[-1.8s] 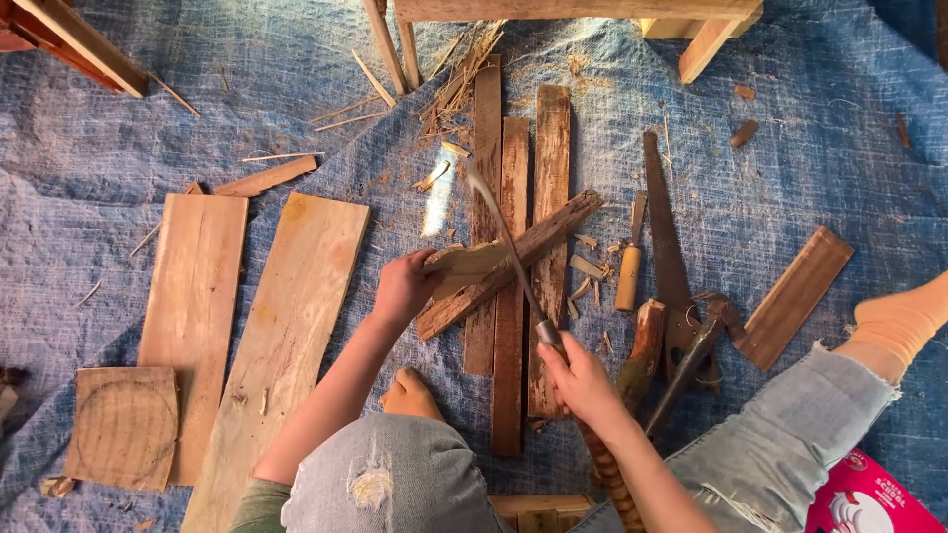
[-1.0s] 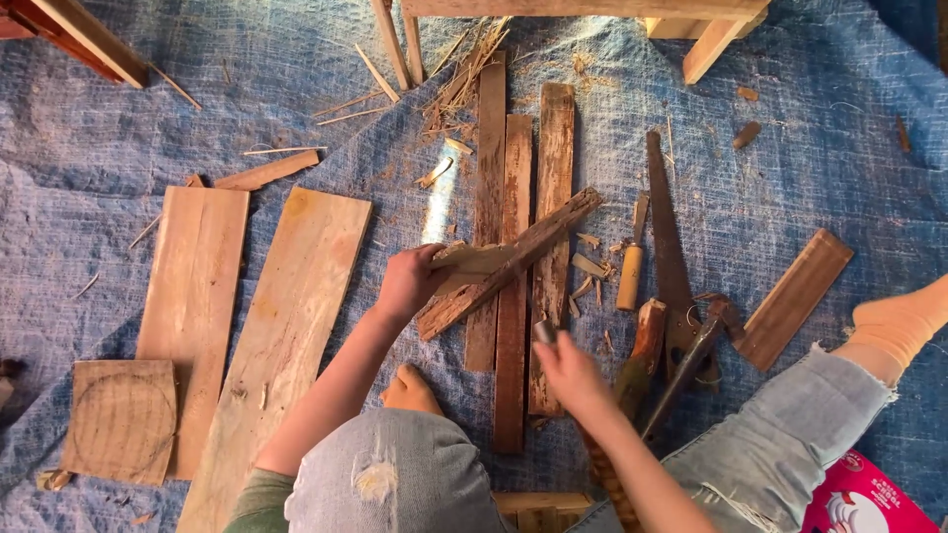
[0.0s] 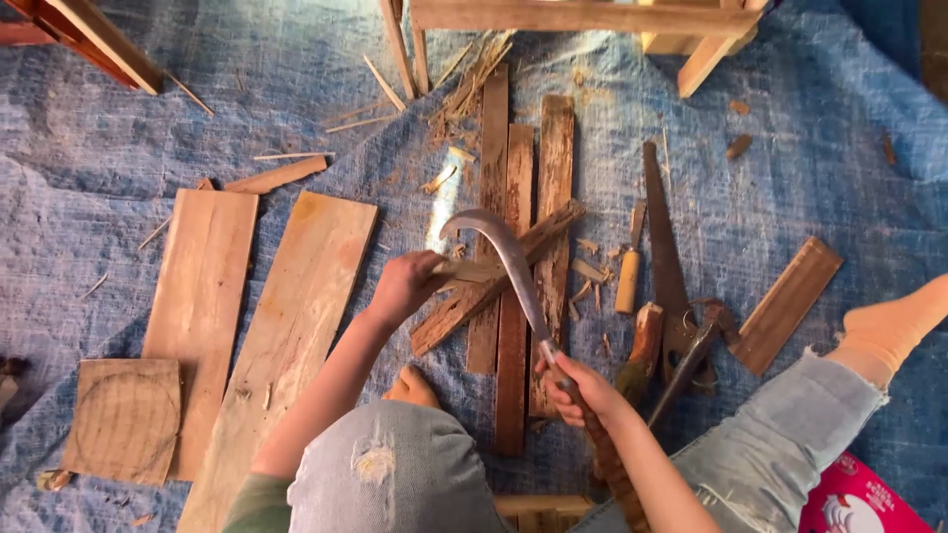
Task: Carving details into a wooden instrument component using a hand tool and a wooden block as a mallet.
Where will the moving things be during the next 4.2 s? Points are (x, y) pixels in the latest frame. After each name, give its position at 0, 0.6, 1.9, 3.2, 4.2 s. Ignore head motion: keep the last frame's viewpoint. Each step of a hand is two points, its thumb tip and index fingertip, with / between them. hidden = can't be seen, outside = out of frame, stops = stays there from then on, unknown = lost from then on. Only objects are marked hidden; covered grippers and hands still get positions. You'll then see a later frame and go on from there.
long-handled billhook knife: (557, 367) (599, 373) (647, 443) (645, 425) (599, 377)
flat carved wooden piece: (468, 272) (513, 273) (593, 308) (591, 318) (478, 281)
left hand: (448, 274)/(449, 266) (487, 330)/(507, 323) (593, 319)/(586, 279) (571, 318)/(563, 295) (470, 274)/(465, 248)
right hand: (558, 350)/(539, 369) (598, 316)/(589, 301) (647, 306)/(633, 337) (665, 295)/(647, 309) (579, 388)/(577, 377)

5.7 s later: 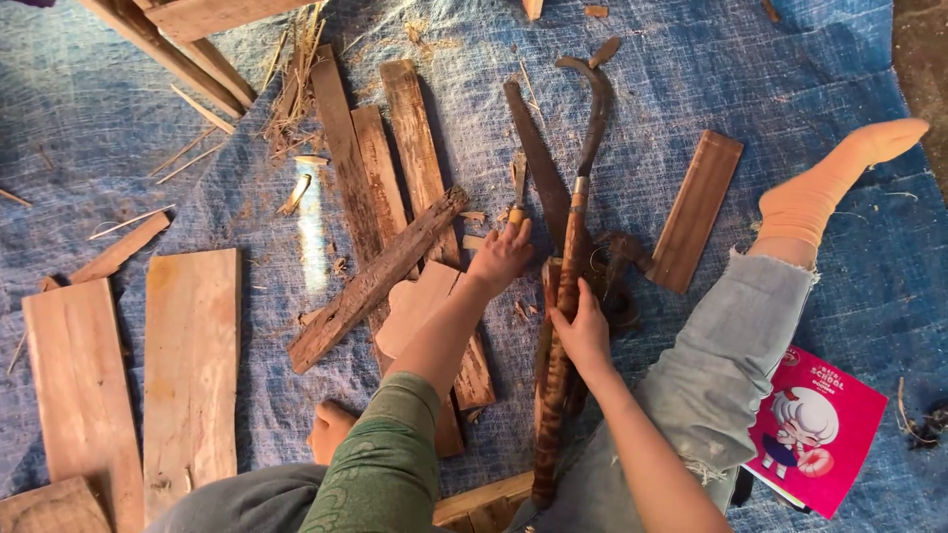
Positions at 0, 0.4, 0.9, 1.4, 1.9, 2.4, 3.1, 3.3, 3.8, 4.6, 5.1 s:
long-handled billhook knife: (570, 266) (530, 262) stops
wooden-handled chisel: (515, 212) (415, 197) (281, 428) outside outside outside (164, 485) (159, 498) outside outside outside
bark-covered branch mallet: (547, 333) (547, 333) (528, 367) (583, 378) (503, 384) (503, 399) (519, 415) (519, 415) (507, 397) stops
thick rough wooden block: (379, 278) (379, 278) (379, 278) (379, 278) (379, 278) (379, 278) (335, 263) (321, 265) (276, 307) stops
left hand: (521, 253)/(526, 247) (462, 165)/(448, 148) (382, 219)/(374, 222) (361, 268)/(360, 281) (321, 281)/(316, 298) (342, 276)/(337, 289) (332, 261)/(332, 264) (329, 268)/(324, 265) (317, 266)/(320, 278) (406, 289)/(387, 297) (397, 290)/(385, 297)
right hand: (552, 307)/(582, 277) (577, 307)/(598, 277) (534, 355)/(552, 308) (562, 360)/(583, 337) (481, 367)/(516, 332) (490, 390)/(499, 371) (518, 402)/(516, 393) (522, 396)/(515, 387) (502, 392)/(506, 389) (496, 390)/(503, 381) (496, 391)/(504, 380)

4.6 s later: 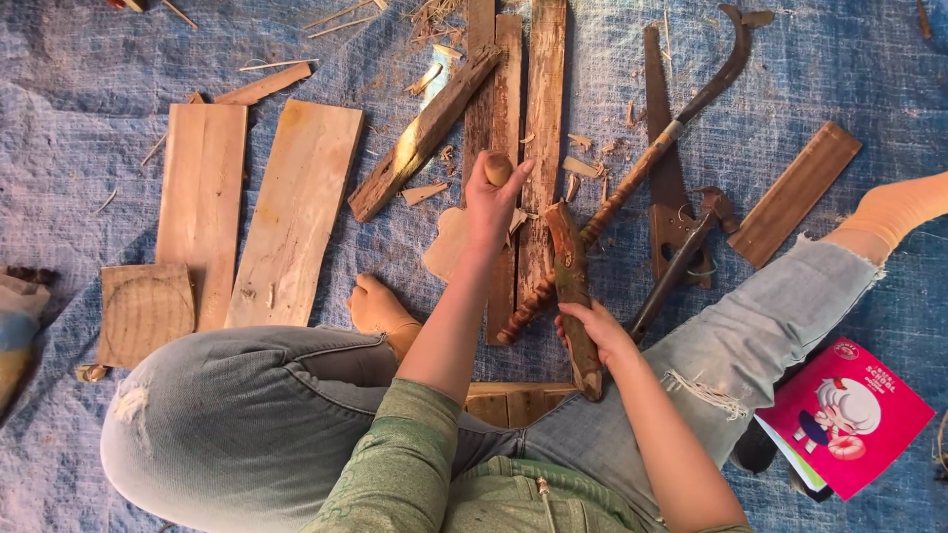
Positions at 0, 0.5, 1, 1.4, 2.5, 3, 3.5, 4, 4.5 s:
wooden-handled chisel: (498, 178) (498, 173) (492, 175) (492, 179) (515, 189) stops
bark-covered branch mallet: (573, 301) (573, 299) (575, 302) (577, 302) (554, 193) (553, 194) (553, 195) (563, 196) (587, 190)
left hand: (533, 161)/(512, 167) (529, 156)/(513, 163) (525, 159)/(508, 162) (525, 165)/(506, 169) (556, 182)/(539, 187) (547, 190)/(535, 189) (553, 188)/(541, 188) (552, 196)/(542, 179) (550, 197)/(533, 197)
right hand: (559, 305)/(563, 303) (559, 306)/(565, 303) (560, 308)/(566, 305) (562, 307)/(567, 307) (573, 273)/(603, 224) (580, 271)/(604, 223) (572, 265)/(601, 237) (586, 260)/(622, 235) (593, 264)/(625, 233)

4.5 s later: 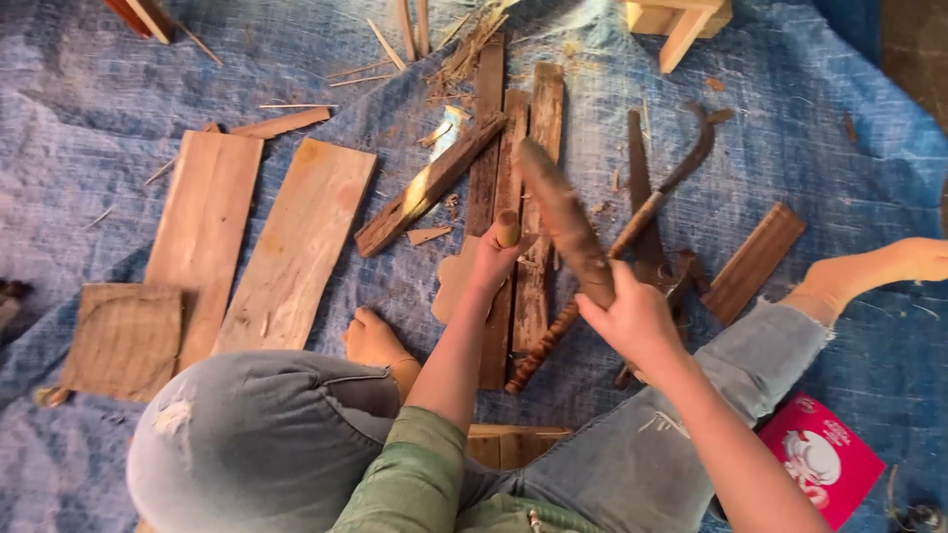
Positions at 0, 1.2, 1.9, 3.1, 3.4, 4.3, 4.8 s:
wooden-handled chisel: (507, 234) (472, 223) (493, 226) (510, 231) (518, 235) (505, 231) (448, 231)
bark-covered branch mallet: (572, 237) (540, 368) (542, 369) (558, 204) (576, 175) (631, 244) (600, 367)
left hand: (533, 242)/(517, 241) (495, 207)/(484, 216) (519, 215)/(506, 227) (534, 235)/(524, 239) (545, 235)/(531, 240) (532, 234)/(520, 232) (435, 207)/(444, 216)
right hand: (575, 302)/(603, 277) (527, 379)/(535, 383) (530, 378)/(536, 381) (573, 282)/(600, 237) (607, 266)/(631, 226) (612, 307)/(639, 285) (583, 382)/(584, 388)

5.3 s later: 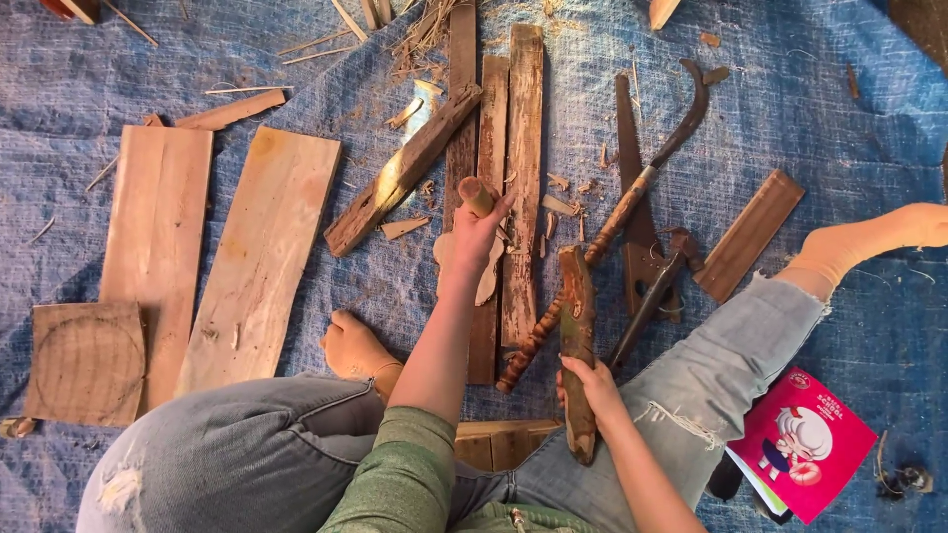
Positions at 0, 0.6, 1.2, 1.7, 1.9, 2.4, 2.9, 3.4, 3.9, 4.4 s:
wooden-handled chisel: (481, 204) (473, 200) (500, 206) (508, 209) (514, 210) (451, 212) (451, 199) (453, 197) (452, 198) (461, 199)
bark-covered branch mallet: (578, 352) (575, 349) (849, 194) (780, 108) (563, 217) (594, 307) (545, 347) stops
left hand: (511, 196)/(500, 206) (508, 193)/(492, 204) (535, 206)/(513, 212) (534, 215)/(522, 209) (535, 218)/(525, 204) (459, 189)/(457, 202) (469, 178)/(464, 187) (474, 184)/(468, 195) (476, 183)/(468, 194) (487, 189)/(476, 195)
right hand: (563, 355)/(562, 367) (561, 355)/(562, 363) (653, 281)/(721, 234) (636, 249)/(678, 221) (576, 291)/(604, 262) (573, 341)/(583, 353) (531, 366)/(539, 367) (528, 356)/(534, 358) stops

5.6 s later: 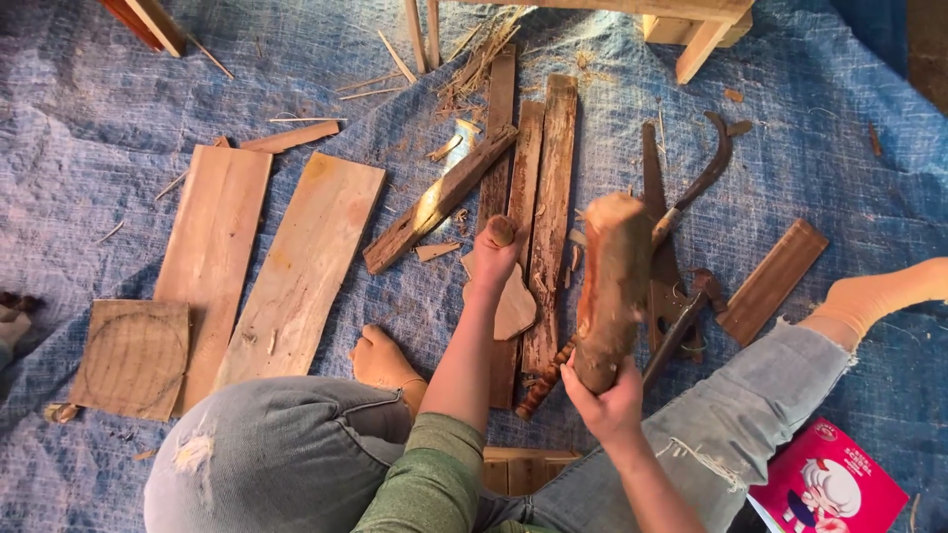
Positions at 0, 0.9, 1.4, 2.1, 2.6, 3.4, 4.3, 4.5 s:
wooden-handled chisel: (499, 235) (508, 234) (504, 232) (512, 235) (512, 243) (519, 240) (468, 247) (470, 248)
bark-covered branch mallet: (609, 299) (485, 334) (455, 436) (587, 297) (548, 263) (624, 262) (574, 353) (566, 338)
left hand: (524, 230)/(516, 237) (533, 231)/(521, 238) (528, 231)/(521, 230) (536, 233)/(527, 236) (532, 240)/(524, 251) (540, 239)/(527, 249) (472, 230)/(470, 239) (473, 225)/(472, 240)
right hand: (567, 373)/(581, 353) (504, 412)/(508, 368) (491, 467)/(491, 410) (581, 365)/(596, 323) (576, 330)/(594, 298) (590, 298)/(603, 299) (558, 377)/(556, 372) (544, 363)/(554, 356)

